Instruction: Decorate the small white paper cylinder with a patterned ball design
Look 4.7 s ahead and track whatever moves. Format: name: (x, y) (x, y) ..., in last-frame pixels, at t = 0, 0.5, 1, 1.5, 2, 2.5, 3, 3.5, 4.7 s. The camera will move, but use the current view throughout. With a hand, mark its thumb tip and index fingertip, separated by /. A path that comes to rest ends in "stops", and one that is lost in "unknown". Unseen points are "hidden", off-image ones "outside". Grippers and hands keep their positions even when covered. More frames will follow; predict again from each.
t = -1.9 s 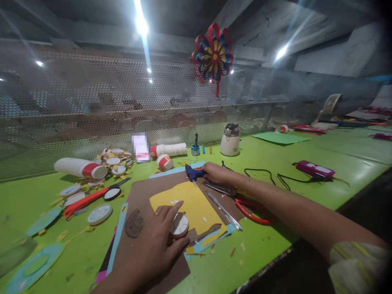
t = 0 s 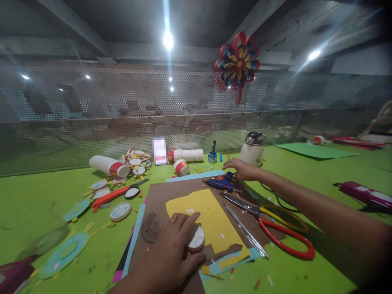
small white paper cylinder with ball pattern: (195, 238) (193, 237) (193, 238) (193, 236) (194, 236) (193, 232) (196, 229) (197, 230) (194, 237)
silver-white pen: (246, 231) (246, 231) (238, 214) (229, 195) (233, 192) (225, 194) (219, 212) (218, 213) (227, 193)
left hand: (197, 253)/(201, 216) (197, 248)/(197, 212) (197, 244)/(195, 210) (196, 250)/(195, 213) (201, 253)/(195, 209) (197, 244)/(194, 204) (199, 243)/(196, 203) (199, 243)/(195, 202) (202, 254)/(194, 227)
right hand: (225, 174)/(221, 170) (250, 220)/(245, 223) unknown

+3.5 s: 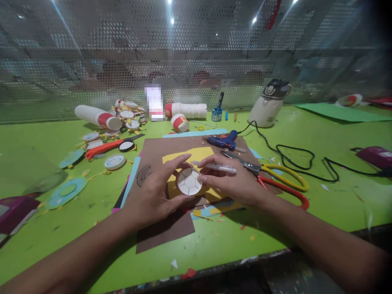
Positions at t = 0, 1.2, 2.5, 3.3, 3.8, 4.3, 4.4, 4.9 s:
silver-white pen: (216, 167) (231, 146) (228, 173) (241, 174) stops
small blue paint jar: (217, 114) (217, 114) (217, 114) (217, 114) (211, 124) (204, 137) (199, 146) (198, 158)
black marker with blue tip: (220, 100) (220, 100) (220, 100) (220, 100) (218, 108) (215, 119) (209, 125) (203, 136)
left hand: (191, 193)/(189, 156) (194, 201)/(188, 179) (191, 195)/(186, 185) stops
right hand: (198, 178)/(200, 170) (218, 143)/(211, 147) (230, 170)/(213, 165) (219, 106)/(222, 103) unknown

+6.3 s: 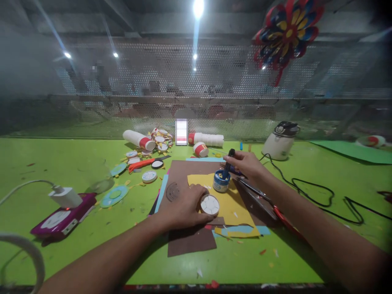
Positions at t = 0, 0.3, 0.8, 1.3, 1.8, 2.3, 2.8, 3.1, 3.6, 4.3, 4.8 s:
black marker with blue tip: (228, 163) (229, 165) (232, 165) (231, 167) (233, 166) (234, 166) (232, 168) (232, 167) (234, 168) (246, 162) (245, 163)
left hand: (215, 215)/(209, 199) (212, 215)/(209, 198) (211, 215)/(209, 199) (212, 216)/(209, 198) (212, 216)/(208, 199) (212, 216)/(209, 199) (211, 215)/(208, 199) (211, 216)/(209, 200) (209, 216)/(210, 196) (211, 210)/(209, 192) (213, 207)/(209, 190)
right hand: (221, 157)/(223, 161) (222, 163)/(224, 166) (225, 163)/(224, 167) (225, 165)/(231, 176) (226, 164)/(227, 171) (227, 165)/(226, 170) (225, 168)/(229, 174) (225, 167)/(228, 173) (227, 167)/(229, 172) (244, 150)/(247, 163) (240, 155)/(245, 166)

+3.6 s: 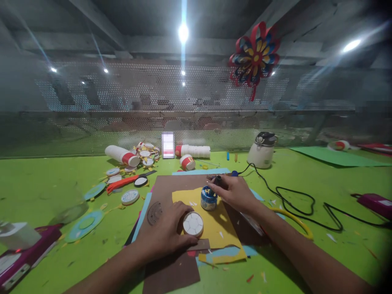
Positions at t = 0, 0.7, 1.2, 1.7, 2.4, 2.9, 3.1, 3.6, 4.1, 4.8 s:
small white paper cylinder with ball pattern: (193, 225) (193, 222) (192, 218) (193, 220) (192, 221) (198, 231) (198, 231) (192, 217) (195, 227) (197, 234)
black marker with blue tip: (215, 184) (226, 176) (225, 177) (222, 180) (225, 177) (217, 184) (220, 180) (219, 179) (234, 203) (220, 215)
left hand: (193, 239)/(195, 215) (195, 232)/(193, 211) (197, 228)/(193, 208) (199, 229)/(195, 210) (198, 229)/(194, 210) (202, 245)/(202, 221) (204, 246)/(203, 223) (194, 228)/(191, 207) (203, 244)/(197, 216) (204, 251)/(197, 228)
right hand: (210, 182)/(213, 187) (224, 164)/(229, 177) (221, 169)/(227, 180) (222, 177)/(222, 178) (224, 170)/(228, 174) (214, 179)/(217, 182) (218, 173)/(222, 179) (224, 171)/(221, 174) (226, 196)/(231, 197) (214, 216)/(213, 216)

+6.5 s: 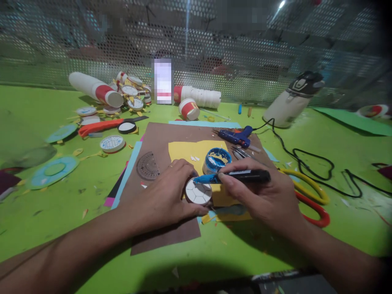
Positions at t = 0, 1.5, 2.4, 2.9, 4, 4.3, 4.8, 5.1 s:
black marker with blue tip: (232, 177) (233, 174) (227, 179) (238, 177) (229, 177) (228, 178) (249, 178) (244, 176)
right hand: (223, 176)/(223, 175) (226, 176)/(221, 175) (217, 181)/(217, 179) (229, 175)/(228, 177) (219, 176)/(219, 180) (218, 175)/(218, 182) (237, 170)/(238, 187) (234, 171)/(229, 173)

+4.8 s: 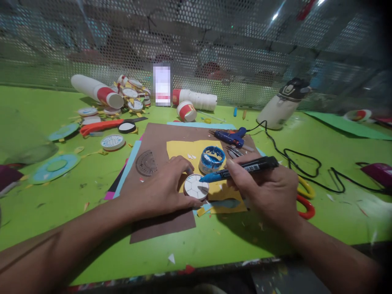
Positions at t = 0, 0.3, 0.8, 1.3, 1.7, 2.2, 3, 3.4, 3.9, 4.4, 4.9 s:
black marker with blue tip: (238, 170) (235, 168) (231, 167) (225, 168) (224, 169) (232, 167) (224, 170) (222, 172) (221, 172) (226, 167) (226, 170)
right hand: (228, 163)/(229, 178) (225, 164)/(221, 166) (219, 168)/(220, 168) (214, 169)/(215, 170) (213, 170)/(214, 171) (217, 167)/(219, 170) (211, 171)/(214, 172) (211, 172)/(212, 175) (209, 173)/(211, 178) (214, 167)/(217, 175) (213, 168)/(217, 177)

